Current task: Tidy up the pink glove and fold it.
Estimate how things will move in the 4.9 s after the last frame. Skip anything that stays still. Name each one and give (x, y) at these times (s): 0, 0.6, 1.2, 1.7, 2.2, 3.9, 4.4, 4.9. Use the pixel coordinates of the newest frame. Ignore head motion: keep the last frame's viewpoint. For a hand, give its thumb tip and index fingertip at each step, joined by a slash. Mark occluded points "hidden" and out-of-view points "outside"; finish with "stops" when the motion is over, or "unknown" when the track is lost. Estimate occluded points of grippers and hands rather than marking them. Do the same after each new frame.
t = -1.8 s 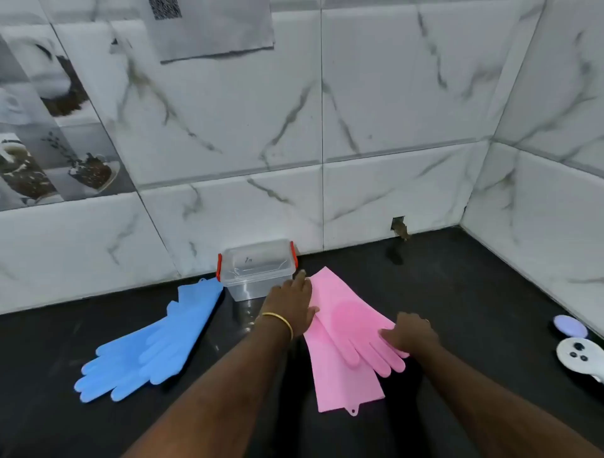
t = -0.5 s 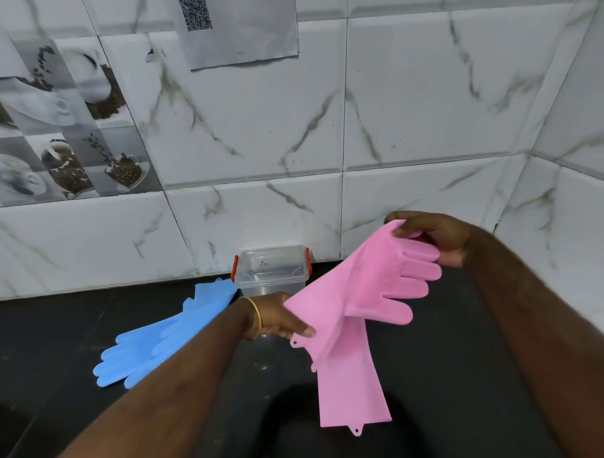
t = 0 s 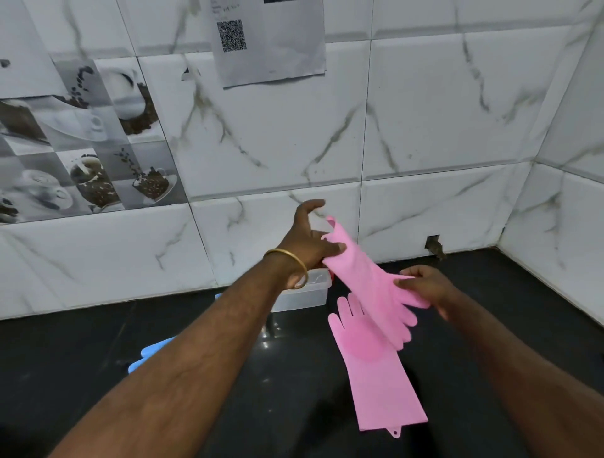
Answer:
pink rubber glove: (372, 283) (304, 294) (304, 311) (308, 369) (311, 378) (314, 394) stops
pink rubber glove: (376, 370) (376, 370) (376, 370) (376, 370) (376, 370) (382, 284) (346, 283) (306, 281)
left hand: (341, 250)/(329, 209) (329, 245)/(319, 237) (264, 304)/(263, 286) (264, 395)/(260, 358) (258, 410)/(254, 368) (381, 224)/(376, 208) unknown
right hand: (396, 285)/(400, 280) (245, 308)/(271, 273) (391, 290)/(360, 292) (362, 367)/(364, 347) (390, 378)/(393, 373) (383, 214)/(382, 205) (293, 309)/(303, 296) (258, 268)/(300, 242)

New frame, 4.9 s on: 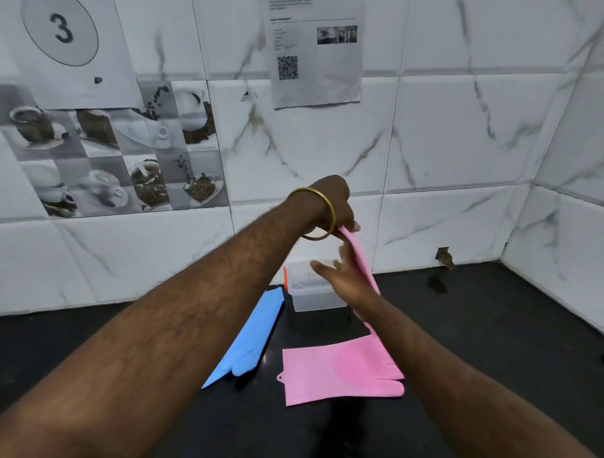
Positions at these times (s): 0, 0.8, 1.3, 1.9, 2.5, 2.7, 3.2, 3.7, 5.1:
pink rubber glove: (340, 370) (340, 370) (340, 370) (340, 370) hidden hidden hidden hidden (378, 376)
pink rubber glove: (363, 264) (353, 329) (348, 357) (346, 359) (345, 364) (344, 365) (341, 364) (353, 359) (399, 345)
left hand: (355, 231)/(346, 215) (302, 330)/(299, 297) (297, 387)/(291, 344) (294, 389)/(287, 349) (298, 383)/(283, 354) (289, 377)/(275, 355) (295, 386)/(278, 365) (294, 371)/(275, 359) (362, 346)/(340, 313)
right hand: (310, 259)/(340, 241) (396, 308)/(390, 313) (384, 342)/(382, 344) (379, 345)/(378, 344) (387, 354)/(402, 340) (391, 359)/(403, 351) (359, 369)/(374, 336) (316, 367)/(327, 328) (348, 323)/(347, 331)

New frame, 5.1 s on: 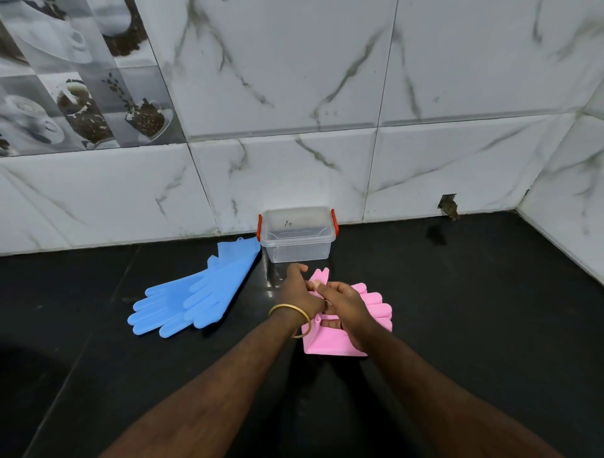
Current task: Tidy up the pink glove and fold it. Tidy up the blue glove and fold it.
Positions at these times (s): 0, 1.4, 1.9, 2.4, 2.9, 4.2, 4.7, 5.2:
pink rubber glove: (338, 342) (361, 292) (361, 279) (350, 307) (380, 325) (395, 307) (401, 302) (401, 302)
pink rubber glove: (363, 312) (361, 296) (361, 278) (351, 307) (380, 325) (395, 307) (401, 302) (401, 302)
left hand: (328, 306)/(309, 270) (355, 286)/(347, 270) (347, 277)/(357, 268) (350, 320)/(356, 292) (357, 322)/(355, 321) (382, 317)/(360, 297) (308, 306)/(295, 300) (213, 295)/(199, 279)
right hand: (315, 282)/(316, 289) (374, 290)/(384, 289) (377, 255)/(340, 295) (361, 299)/(351, 303) (400, 323)/(395, 326) (420, 317)/(426, 312) (353, 309)/(384, 284) (279, 329)/(307, 293)

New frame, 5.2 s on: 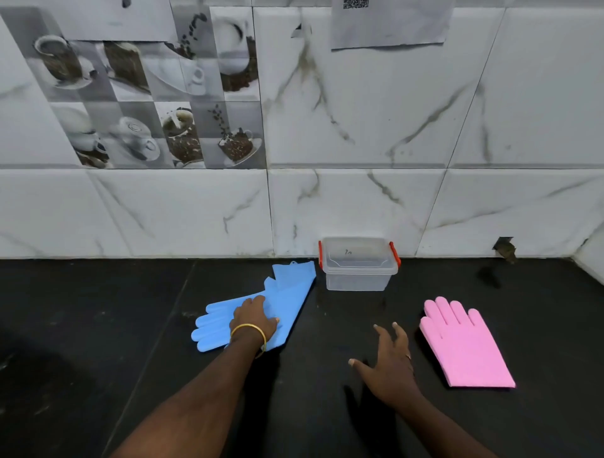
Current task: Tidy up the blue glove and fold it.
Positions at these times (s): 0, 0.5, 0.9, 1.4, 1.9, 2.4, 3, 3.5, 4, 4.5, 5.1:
blue rubber glove: (285, 300) (290, 298) (311, 306) (317, 285) (328, 279) (350, 343) (370, 357) (374, 357) (341, 356) stops
blue rubber glove: (219, 324) (219, 324) (219, 324) (219, 324) (219, 324) (219, 324) (219, 324) (219, 324) (238, 314) (283, 293) (333, 291)
left hand: (278, 317)/(263, 300) (298, 303)/(290, 302) (321, 298)/(309, 300) (281, 321)/(304, 342) (243, 275)/(290, 270) (297, 350)/(299, 334) (298, 376)/(293, 349) (285, 352)/(275, 347) (277, 329)/(279, 308) (271, 276)/(281, 265) (324, 290)/(329, 283)
right hand: (350, 360)/(375, 325) (326, 352)/(345, 333) (293, 332)/(303, 308) (332, 285)/(328, 275) (391, 279)/(375, 264) (405, 338)/(395, 323) (410, 345)/(409, 329) (410, 332)/(418, 316) (381, 379)/(383, 359) (315, 371)/(315, 361) (351, 289)/(340, 293)

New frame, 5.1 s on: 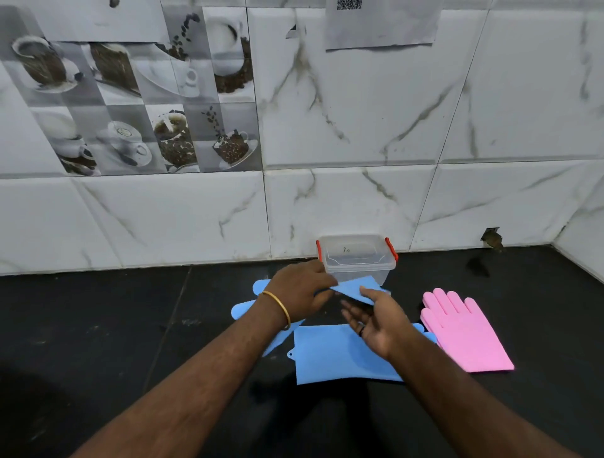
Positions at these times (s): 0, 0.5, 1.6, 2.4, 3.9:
blue rubber glove: (344, 288) (371, 263) (386, 254) (375, 322) (358, 347)
left hand: (333, 288)/(337, 281) (345, 204)/(348, 237) (383, 209)/(375, 206) (320, 325)/(324, 301) (306, 377)/(304, 328)
right hand: (358, 285)/(346, 290) (363, 222)/(370, 242) (325, 252)/(347, 224) (470, 288)/(437, 288) (417, 320)/(408, 316)

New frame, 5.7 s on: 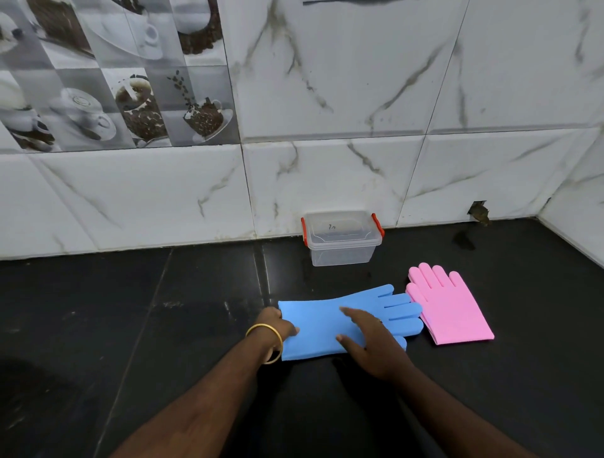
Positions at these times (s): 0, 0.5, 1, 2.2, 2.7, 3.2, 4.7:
blue rubber glove: hidden hidden (400, 332) hidden hidden hidden (234, 318)
blue rubber glove: (340, 321) (355, 320) (402, 308) hidden hidden hidden (248, 323)
left hand: (298, 333)/(287, 322) (305, 337)/(292, 302) (362, 318)/(357, 294) unknown

